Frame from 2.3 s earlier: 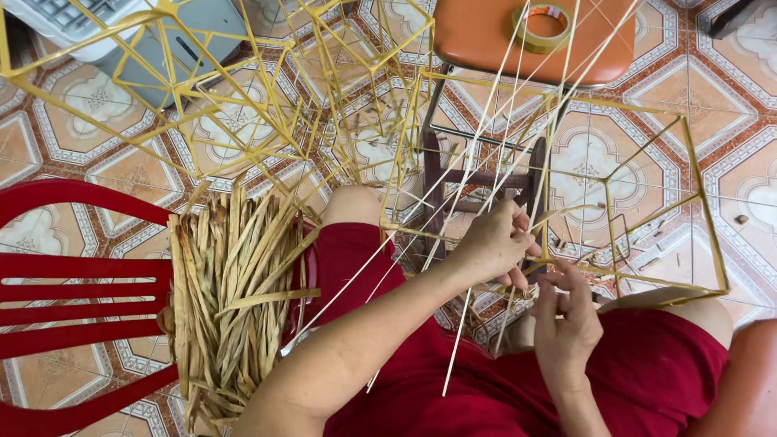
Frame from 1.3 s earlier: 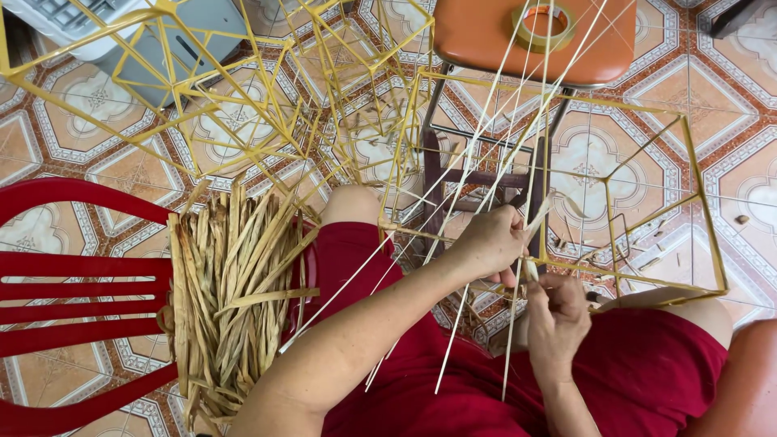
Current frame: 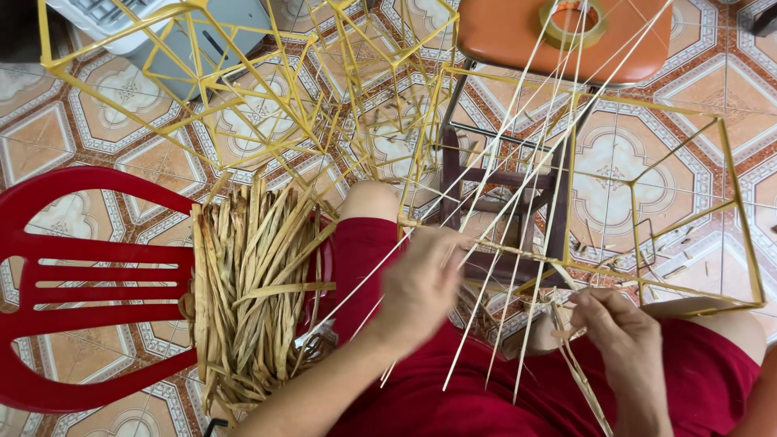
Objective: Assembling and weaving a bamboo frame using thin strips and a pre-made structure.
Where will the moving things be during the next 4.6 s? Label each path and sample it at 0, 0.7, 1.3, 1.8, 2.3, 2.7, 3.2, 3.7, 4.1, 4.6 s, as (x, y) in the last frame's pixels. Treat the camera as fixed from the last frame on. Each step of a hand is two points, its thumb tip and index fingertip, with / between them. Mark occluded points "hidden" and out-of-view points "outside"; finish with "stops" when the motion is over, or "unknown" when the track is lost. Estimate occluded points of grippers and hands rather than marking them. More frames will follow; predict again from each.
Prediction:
flat dried fiber strip: (571, 282) (578, 288) (595, 245) (562, 227) (598, 272) (557, 289) (620, 222) (562, 263) (608, 336) (599, 231)
thin pale bamboo stick: (555, 200) (555, 200) (551, 212) (522, 207) (524, 205) (522, 206) (568, 214) (584, 187) (574, 212) (597, 203)
left hand: (464, 256)/(462, 239) (462, 291)/(466, 274) (532, 261)/(534, 251) (537, 260)/(549, 253) (530, 260)/(539, 264) (551, 256)/(545, 258) (565, 264)/(553, 261) (566, 253)/(547, 251) (555, 253)/(559, 229) (570, 257)/(561, 254)
right hand: (586, 300)/(577, 296) (600, 318)/(602, 304) (620, 231)/(630, 228) (569, 202)/(563, 203) (648, 267)/(633, 265) (571, 306)/(556, 303) (644, 268)/(615, 251) (563, 261)/(568, 241) (583, 289)/(567, 292) (585, 292)/(587, 273)

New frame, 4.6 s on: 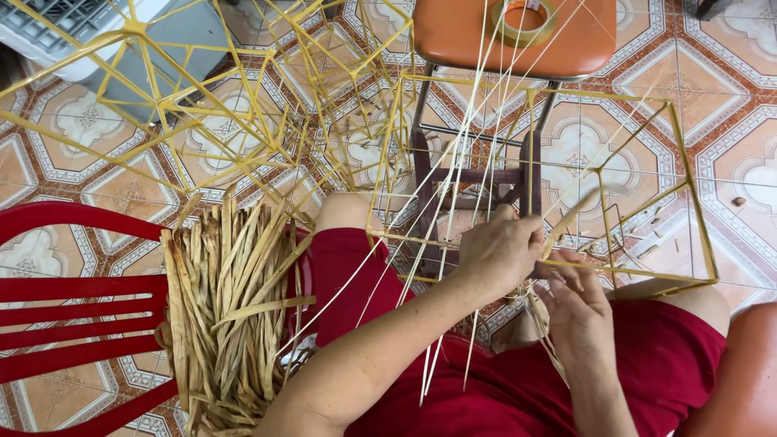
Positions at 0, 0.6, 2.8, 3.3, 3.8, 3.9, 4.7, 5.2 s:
yellow rectangular wire frame: (538, 180) (539, 177) (513, 183) stops
flat dried fiber strip: (568, 218) (552, 275) (543, 249) (537, 239) (534, 246) (536, 249) (533, 249) (540, 222)
thin pale bamboo stick: (565, 192) (492, 193) (469, 207) (473, 214) (471, 221) (473, 224) (474, 230) (469, 219)
thin pale bamboo stick: hidden hidden hidden hidden hidden hidden (558, 200) (545, 214)
left hand: (543, 247)/(535, 245) (513, 241)/(511, 231) (523, 266)/(512, 263) (518, 257)/(514, 258) (518, 257)/(516, 256) (519, 257)/(517, 255) (516, 256)/(515, 249) (517, 254)/(522, 250)
right hand: (561, 280)/(562, 261) (562, 288)/(557, 289) unknown

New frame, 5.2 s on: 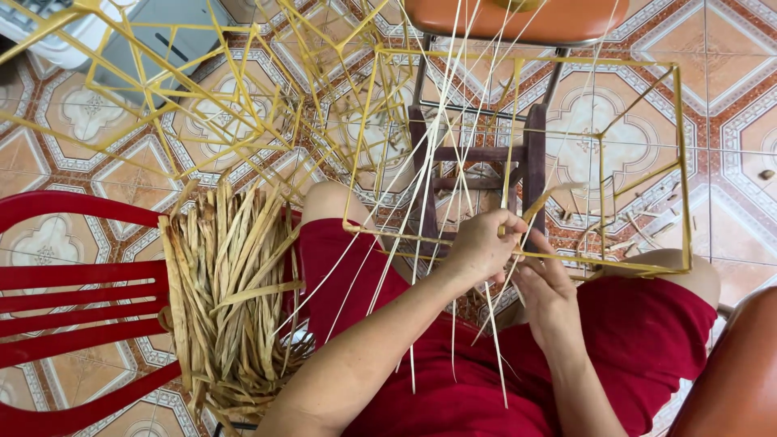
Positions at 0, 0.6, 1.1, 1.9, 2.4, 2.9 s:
flat dried fiber strip: (540, 203) (534, 213) (524, 278) (541, 316) (519, 260) (571, 293)
thin pale bamboo stick: (546, 194) (545, 191) (554, 169) (545, 159) (540, 176) (541, 179)
left hand: (516, 237)/(521, 233) (511, 238)/(525, 244) (524, 239)/(521, 249) (522, 237)/(520, 251) (524, 241)/(517, 252) (530, 255)/(522, 250)
right hand: (524, 270)/(528, 238) (532, 234)/(531, 219) (535, 274)/(528, 273) (647, 211)/(618, 223) (526, 259)/(520, 250) (564, 249)/(543, 259)

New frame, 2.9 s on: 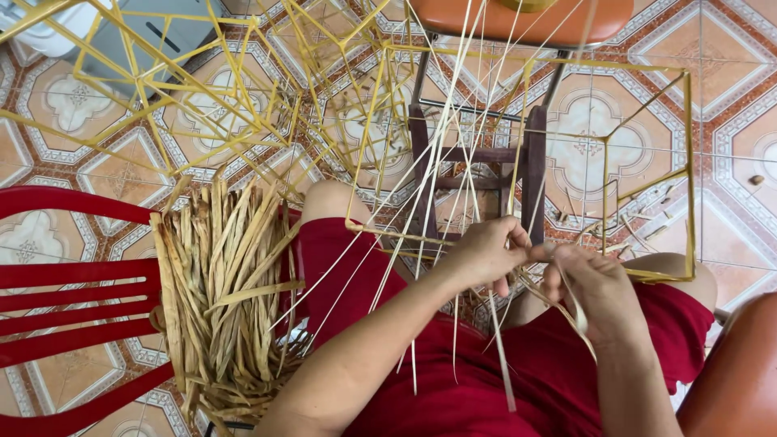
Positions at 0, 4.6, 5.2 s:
flat dried fiber strip: (571, 297) (588, 350) (588, 350)
left hand: (530, 258)/(523, 253) (534, 243)/(531, 248) (530, 240)/(531, 243)

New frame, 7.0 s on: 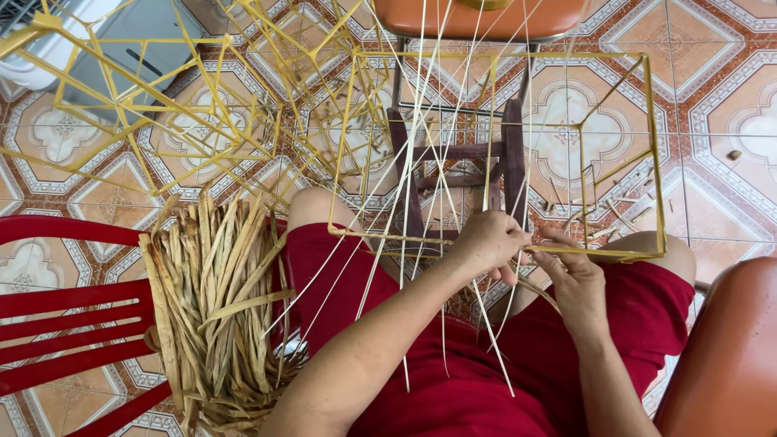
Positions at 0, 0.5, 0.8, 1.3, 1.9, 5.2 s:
flat dried fiber strip: (546, 297) (572, 323) (531, 290) (553, 304) (575, 321) (578, 333)
thin pale bamboo stick: (526, 170) (525, 163) (531, 162) (527, 164) (527, 162) (520, 152)
thin pale bamboo stick: (543, 158) hidden hidden hidden (551, 150) (544, 137)
left hand: (527, 237)/(522, 247) (541, 243)/(533, 244) (543, 242)/(532, 243) (520, 235)/(520, 240) (529, 248)/(532, 232) (536, 240)/(530, 244)
right hand: (543, 256)/(542, 242) (597, 240)/(578, 248) (556, 257)/(572, 238) (550, 262)/(547, 256) (563, 240)/(554, 256) unknown

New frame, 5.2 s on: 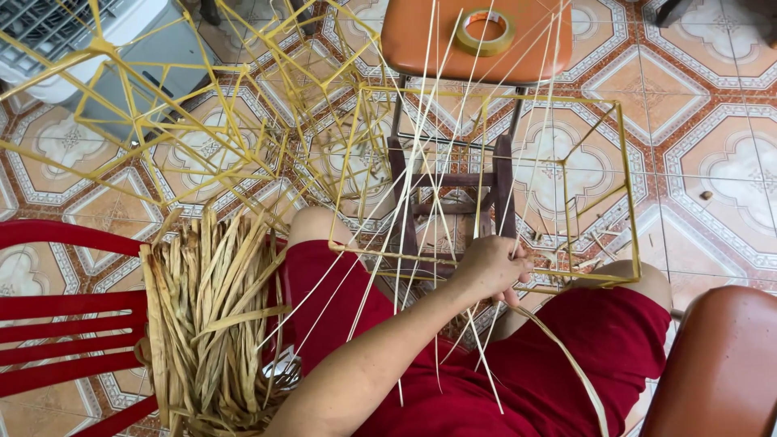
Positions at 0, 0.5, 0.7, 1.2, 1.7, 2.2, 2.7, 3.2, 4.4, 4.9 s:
flat dried fiber strip: (568, 354) (573, 357) (571, 359) (577, 369) (579, 369) (579, 369) (575, 359) (579, 366) stops
thin pale bamboo stick: (514, 182) (508, 176) hidden hidden hidden hidden hidden hidden (507, 210) (492, 191)
thin pale bamboo stick: (535, 170) (536, 166) (534, 171) (534, 171) (534, 171) (534, 171) (535, 183) (535, 188) (536, 190) (537, 183)
thin pale bamboo stick: hidden hidden hidden (663, 249) (619, 258) (669, 208) hidden hidden hidden hidden
left hand: (528, 265)/(522, 269) (530, 257)/(525, 257) (532, 244)/(526, 221) (558, 337)/(570, 352) (539, 337)/(551, 352) (548, 333)/(563, 341) (519, 272)/(524, 261) (531, 267)/(522, 255) (532, 267)/(529, 271) (528, 260)/(525, 266)

